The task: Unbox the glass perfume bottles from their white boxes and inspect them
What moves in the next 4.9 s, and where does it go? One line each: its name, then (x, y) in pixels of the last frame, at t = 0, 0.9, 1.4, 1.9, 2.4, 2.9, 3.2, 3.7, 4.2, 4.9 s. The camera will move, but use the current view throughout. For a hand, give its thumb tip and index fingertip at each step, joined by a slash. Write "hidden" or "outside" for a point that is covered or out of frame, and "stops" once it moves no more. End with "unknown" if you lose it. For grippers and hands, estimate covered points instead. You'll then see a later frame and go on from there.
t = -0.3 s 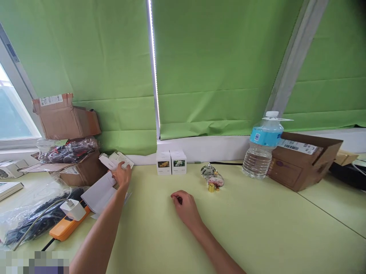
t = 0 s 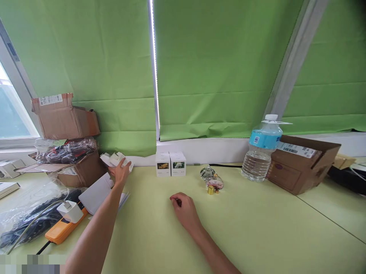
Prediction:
white perfume box: (108, 160) (106, 159) (106, 158) (111, 163) (111, 168) (113, 169) (113, 170) (112, 171) (115, 167) (109, 166)
left hand: (129, 164)/(123, 161) (125, 161)/(116, 153) (128, 161)/(120, 154) (114, 156)/(111, 152) (112, 163)/(110, 159) (118, 162)/(115, 160) (125, 161)/(118, 160) (120, 160)/(114, 158) (121, 161)/(115, 157) (163, 172)/(162, 157)

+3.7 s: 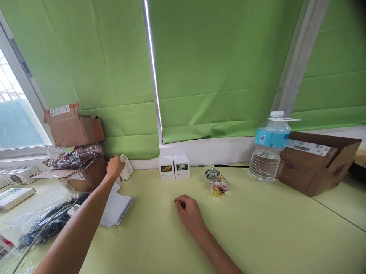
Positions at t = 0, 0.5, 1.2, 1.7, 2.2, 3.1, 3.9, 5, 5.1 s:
white perfume box: (166, 168) (166, 168) (166, 168) (168, 179) (165, 200) (170, 205) (176, 213) (170, 209) (168, 208)
left hand: (125, 163)/(119, 162) (125, 164)/(120, 161) (167, 174)/(165, 160) (162, 184)/(167, 177) (174, 208)/(166, 188) (177, 217)/(165, 193) (182, 226)/(170, 199) (179, 220)/(165, 195) (178, 219)/(165, 195)
right hand: (179, 203)/(174, 204) (179, 203)/(174, 204) (180, 203)/(174, 203) (179, 204)/(174, 203) (183, 195)/(177, 197) (176, 209)/(171, 210) (188, 218)/(191, 219) (174, 208)/(172, 187) (175, 211)/(168, 201)

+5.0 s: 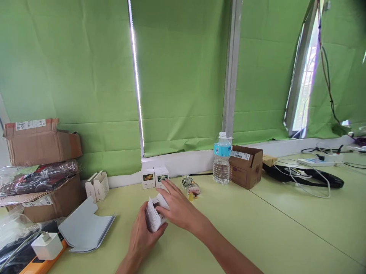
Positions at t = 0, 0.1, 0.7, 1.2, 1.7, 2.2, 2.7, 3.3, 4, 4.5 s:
white perfume box: (155, 214) (153, 214) (153, 213) (154, 213) (154, 214) (158, 220) (157, 220) (160, 222) stops
left hand: (163, 222)/(149, 204) (162, 222)/(149, 203) (161, 223)/(150, 203) (161, 221)/(150, 203) (161, 223)/(150, 203) (165, 232)/(153, 205) (165, 230)/(155, 204) (163, 235)/(157, 206) (163, 234)/(158, 206) (168, 235)/(158, 206)
right hand: (159, 208)/(156, 192) (160, 210)/(153, 205) (163, 215)/(162, 222) (166, 214)/(168, 221) (165, 215)/(159, 214) (169, 217)/(165, 218) (165, 220)/(161, 220) (163, 227)/(163, 224) (164, 224)/(164, 224) (169, 215)/(175, 216)

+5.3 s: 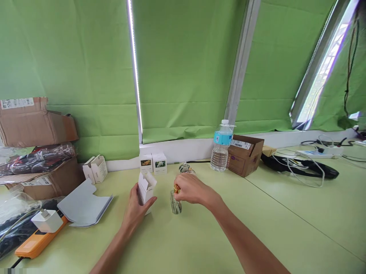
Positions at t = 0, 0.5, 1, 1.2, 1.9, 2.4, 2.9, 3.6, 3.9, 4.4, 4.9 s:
round glass perfume bottle: (176, 203) (170, 210) (168, 212) (166, 209) (163, 205) (162, 205) (162, 206) (162, 205) (162, 206) (162, 206) (163, 200)
gold bottle cap: (177, 189) (171, 196) (170, 199) (173, 191) (176, 202) (175, 204) (176, 207) stops
small gold spray nozzle: hidden hidden hidden (167, 200) (164, 195) (164, 195) (164, 194) (168, 186) (181, 202) (182, 207) (182, 207)
left hand: (153, 197)/(141, 184) (155, 203)/(145, 190) (173, 216)/(170, 204) (170, 212)/(167, 206) (167, 208)/(163, 201) (167, 208)/(164, 202) (166, 208)/(164, 202) (166, 208)/(163, 202) (166, 208)/(164, 203) (166, 208)/(164, 203) (163, 203)/(160, 195)
right hand: (182, 196)/(183, 197) (177, 205)/(178, 205) (176, 208)/(176, 207) (175, 200)/(174, 200) (182, 213)/(177, 206) (181, 210)/(176, 207) (176, 209)/(174, 195) (171, 189)/(170, 192) (187, 205)/(182, 204) (179, 201)/(176, 193) (167, 202)/(165, 196)

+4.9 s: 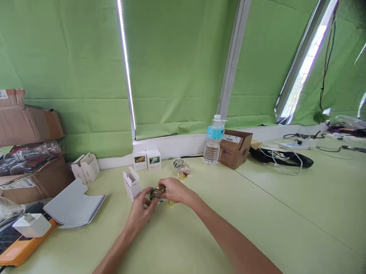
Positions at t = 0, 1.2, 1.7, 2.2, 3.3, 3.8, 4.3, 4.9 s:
round glass perfume bottle: (158, 195) (185, 178) (183, 175) stops
gold bottle cap: (171, 202) (171, 202) (173, 187) hidden hidden (184, 186) stops
small gold spray nozzle: (177, 201) (177, 201) (177, 201) (177, 201) (175, 202) (188, 182) (187, 182) hidden
left hand: (158, 198)/(155, 190) (158, 199)/(157, 198) (158, 199)/(157, 199) (159, 199)/(158, 201) (158, 200)/(158, 201) (158, 200)/(158, 202) (158, 200)/(157, 203) (156, 201)/(155, 205)
right hand: (163, 197)/(160, 191) (185, 173)/(188, 174) (179, 188)/(174, 188) (187, 185)/(180, 183) (177, 208)/(176, 201) (186, 189)/(187, 185) (184, 186)/(185, 181) (192, 190)/(190, 186)

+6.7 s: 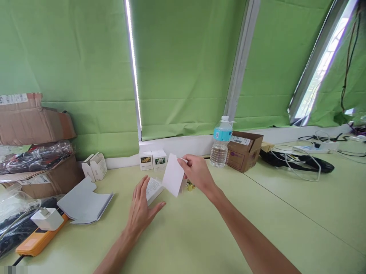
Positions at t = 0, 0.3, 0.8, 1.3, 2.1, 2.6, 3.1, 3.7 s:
white perfume box: (153, 190) (153, 190) (153, 190) (153, 190) (153, 190) (153, 190) (153, 190) (149, 182)
white cardboard insert: (174, 175) (169, 190) (148, 181) (154, 179) (87, 179) (87, 198) (77, 200) (77, 200)
left hand: (161, 200)/(149, 178) (157, 195)/(159, 185) (138, 178)/(127, 177) (148, 184)/(149, 185) (79, 190)/(78, 175) (79, 199)/(81, 190) (120, 180)/(118, 176) (149, 194)/(146, 183)
right hand: (180, 160)/(181, 168) (172, 162)/(171, 172) (167, 187)/(166, 188) (171, 182)/(167, 181) (166, 180)/(164, 179) (165, 183)/(163, 184) (164, 189)/(165, 195) (159, 194)/(156, 192)

